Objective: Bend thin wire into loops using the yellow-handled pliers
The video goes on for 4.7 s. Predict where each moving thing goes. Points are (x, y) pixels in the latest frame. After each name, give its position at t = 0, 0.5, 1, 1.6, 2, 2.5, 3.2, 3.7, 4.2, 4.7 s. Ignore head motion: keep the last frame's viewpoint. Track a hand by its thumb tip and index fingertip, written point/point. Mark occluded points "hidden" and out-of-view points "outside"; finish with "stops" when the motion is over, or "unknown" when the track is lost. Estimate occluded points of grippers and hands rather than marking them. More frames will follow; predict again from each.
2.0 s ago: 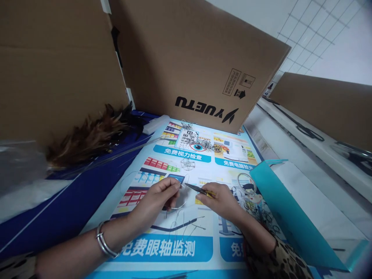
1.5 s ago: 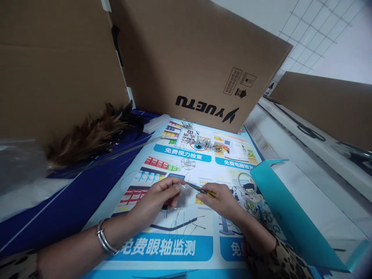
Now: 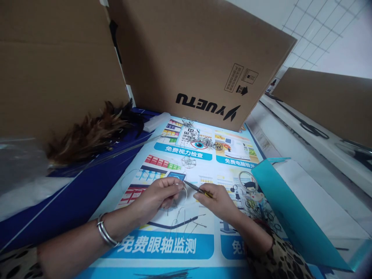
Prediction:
right hand: (197, 195)/(203, 201) (196, 195)/(202, 201) (196, 194)/(202, 201) (198, 195)/(202, 192) (198, 195)/(203, 193) (197, 196)/(201, 196) (197, 197)/(201, 196) (197, 196)/(202, 196) (196, 197)/(200, 197) (197, 196)/(203, 194)

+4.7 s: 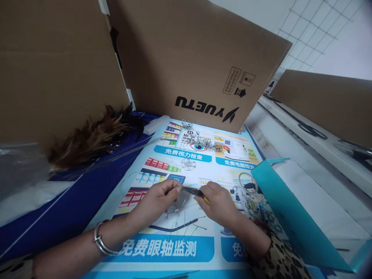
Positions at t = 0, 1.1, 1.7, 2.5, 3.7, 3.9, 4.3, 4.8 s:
yellow-handled pliers: (198, 193) (199, 196) (198, 195) (198, 195) (198, 197) (198, 198) (198, 195) (191, 207)
thin wire ring: (176, 198) (176, 198) (176, 198) (176, 199) (176, 198) (176, 199) (176, 198) (164, 186)
left hand: (183, 188)/(180, 195) (184, 188)/(181, 190) (180, 185)/(180, 192) (182, 186)/(179, 195) (182, 187)/(179, 195) (182, 187)/(179, 194) (182, 186)/(181, 193) (168, 172)/(169, 177)
right hand: (197, 198)/(202, 196) (195, 200)/(202, 204) (195, 200)/(203, 204) (196, 200)/(201, 199) (196, 201)/(203, 208) (196, 203)/(205, 209) (196, 199)/(202, 206) (189, 218)/(192, 207)

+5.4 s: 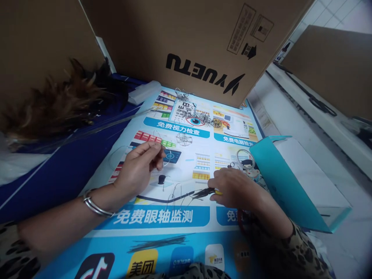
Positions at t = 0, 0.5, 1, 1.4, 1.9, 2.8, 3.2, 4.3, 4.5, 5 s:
yellow-handled pliers: (208, 191) (198, 192) (197, 191) (204, 185) (203, 166) (202, 165) (205, 163) (203, 164) (201, 165) (200, 167)
thin wire ring: (159, 161) (159, 162) (160, 162) (161, 162) (170, 172) (175, 171) (169, 169) (176, 171) stops
short thin wire piece: hidden (173, 192) (174, 190) (189, 192) (188, 160) (184, 158) (174, 155) (182, 161) stops
left hand: (161, 146)/(164, 151) (163, 147)/(165, 152) (164, 147)/(166, 153) (165, 148)/(167, 152) (177, 160)/(178, 169) (181, 166)/(181, 175) (175, 162)/(177, 171) (181, 162)/(181, 171) (181, 163)/(180, 172) (181, 162)/(177, 174)
right hand: (214, 198)/(216, 190) (209, 186)/(209, 190) (207, 185)/(210, 191) (212, 178)/(217, 185) (198, 174)/(199, 167) (202, 169)/(203, 164) (202, 170)/(204, 164) (203, 168)/(204, 164) (203, 168)/(204, 166) (202, 170)/(203, 167)

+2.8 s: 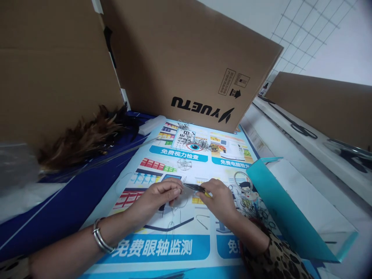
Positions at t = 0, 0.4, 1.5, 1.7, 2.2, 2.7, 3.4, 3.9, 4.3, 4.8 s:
short thin wire piece: (183, 182) (174, 180) (181, 186) (181, 186) (180, 187) hidden hidden hidden hidden hidden

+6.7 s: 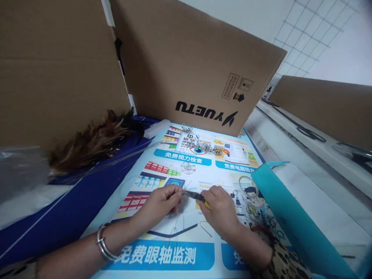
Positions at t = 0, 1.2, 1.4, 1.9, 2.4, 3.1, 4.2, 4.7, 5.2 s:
right hand: (200, 201)/(202, 199) (200, 201)/(201, 196) (201, 201)/(202, 195) (203, 199)/(203, 193) (196, 207)/(199, 206) (200, 202)/(201, 197) (202, 199)/(203, 194) (200, 200)/(202, 196) (201, 201)/(204, 199)

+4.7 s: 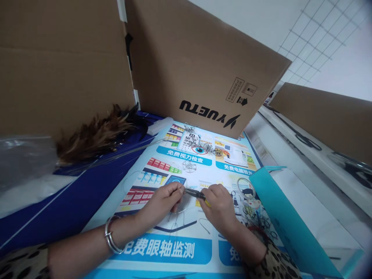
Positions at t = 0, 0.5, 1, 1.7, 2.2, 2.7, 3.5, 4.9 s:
yellow-handled pliers: (200, 195) (199, 196) (199, 198) (198, 203) (199, 202) (200, 200) stops
thin wire ring: (179, 200) (179, 201) (179, 202) (175, 210) (178, 207) (179, 204) (182, 202) (182, 202)
left hand: (186, 188)/(182, 198) (186, 189)/(183, 199) (186, 190)/(183, 200) (186, 199)/(181, 207) (186, 195)/(182, 203) (186, 194)/(183, 201) (187, 193)/(184, 199) (186, 193)/(184, 198)
right hand: (201, 198)/(202, 195) (201, 200)/(204, 197) (200, 201)/(205, 201) (200, 207)/(204, 205) (200, 204)/(205, 204) (200, 204)/(205, 204) (201, 203)/(204, 203) (200, 203)/(203, 202)

